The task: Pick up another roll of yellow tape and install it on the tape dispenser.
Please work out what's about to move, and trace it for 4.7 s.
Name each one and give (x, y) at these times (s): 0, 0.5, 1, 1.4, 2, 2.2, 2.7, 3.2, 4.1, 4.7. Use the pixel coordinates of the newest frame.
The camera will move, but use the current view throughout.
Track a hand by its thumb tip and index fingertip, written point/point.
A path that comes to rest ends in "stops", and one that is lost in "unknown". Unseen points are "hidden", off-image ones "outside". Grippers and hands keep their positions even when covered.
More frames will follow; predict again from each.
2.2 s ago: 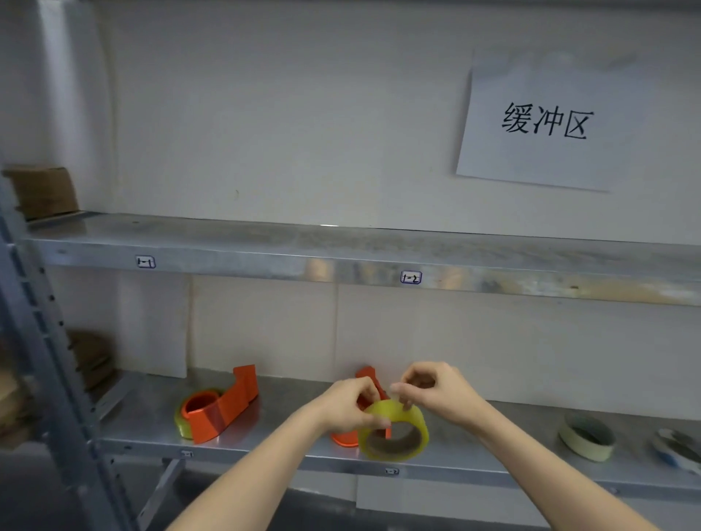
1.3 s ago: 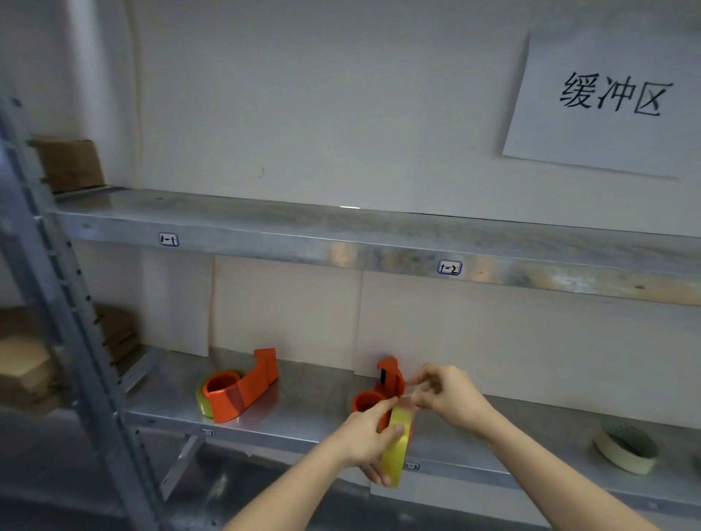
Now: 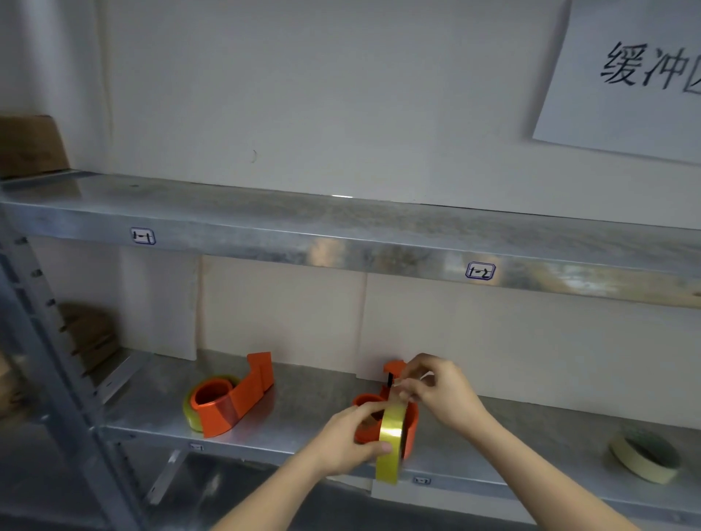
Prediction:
yellow tape roll: (391, 441) (401, 431) (401, 424) (401, 422) (417, 420) (416, 424) (401, 440) (418, 440) (450, 443) (454, 438)
orange tape dispenser: (387, 414) (387, 414) (387, 408) (399, 416) (395, 441) (395, 442) (407, 452) (434, 435) (470, 428) (473, 413)
left hand: (393, 445)/(390, 402) (384, 451)/(353, 382) (377, 434)/(359, 392) (388, 433)/(376, 390) (428, 426)/(409, 395) (426, 429)/(404, 391) (407, 450)/(386, 397) (421, 471)/(420, 385) (452, 482)/(463, 393) (455, 477)/(465, 385)
right hand: (405, 382)/(402, 382) (418, 379)/(417, 378) (416, 374)/(419, 374) (424, 370)/(421, 368) (430, 360)/(427, 361) (428, 364)/(427, 365) (427, 369)/(426, 367) (441, 376)/(444, 375) (474, 381)/(479, 382) (478, 356)/(478, 360)

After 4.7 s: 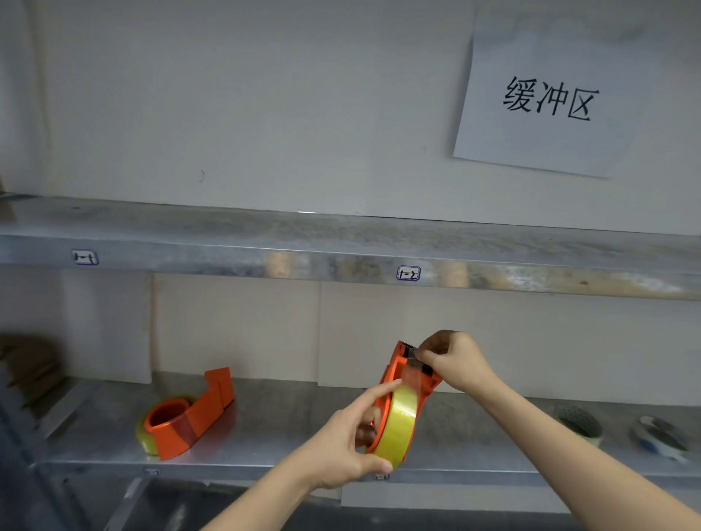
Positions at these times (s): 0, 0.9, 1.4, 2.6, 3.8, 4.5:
yellow tape roll: (398, 427) (400, 435) (403, 439) (407, 447) (407, 452) (407, 461)
orange tape dispenser: (406, 400) (412, 403) (411, 403) (410, 403) (413, 409) (413, 413)
left hand: (398, 462)/(404, 377) (403, 477)/(415, 365) (408, 484)/(412, 364) (417, 486)/(418, 365) (413, 493)/(418, 367) (410, 499)/(419, 380)
right hand: (419, 352)/(419, 355) (423, 345)/(422, 349) (421, 342)/(422, 349) (416, 335)/(419, 340) (417, 334)/(421, 341) (421, 325)/(425, 332)

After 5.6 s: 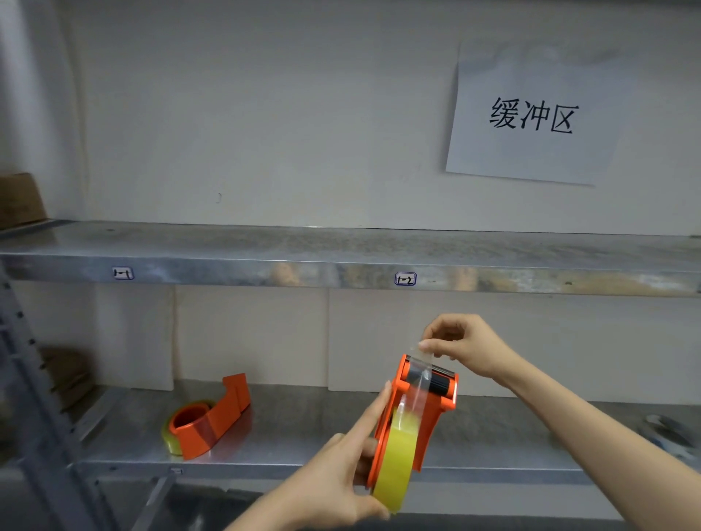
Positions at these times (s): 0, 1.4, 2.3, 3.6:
yellow tape roll: (396, 463) (397, 470) (396, 437) (398, 437)
orange tape dispenser: (414, 423) (416, 426) (410, 406) (418, 403)
left hand: (401, 499)/(394, 372) (396, 509)/(404, 381) (397, 470)/(391, 368) (394, 472)/(399, 369)
right hand: (419, 347)/(426, 347) (426, 361)/(411, 368) (420, 366)/(412, 350) (442, 382)/(427, 354)

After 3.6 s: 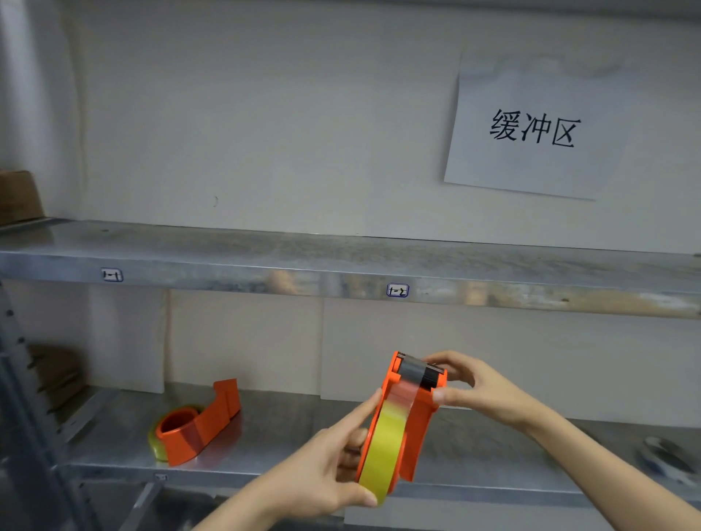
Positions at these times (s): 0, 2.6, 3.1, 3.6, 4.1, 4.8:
yellow tape roll: (383, 454) (394, 487) (392, 484) (381, 480) (380, 466) (371, 458)
orange tape dispenser: (405, 419) hidden hidden (406, 440) (401, 429) (404, 445)
right hand: (430, 399)/(418, 368) (436, 369)/(422, 376) (421, 373)/(413, 375) (430, 423)/(403, 378) (421, 431)/(399, 369) (433, 467)/(405, 381)

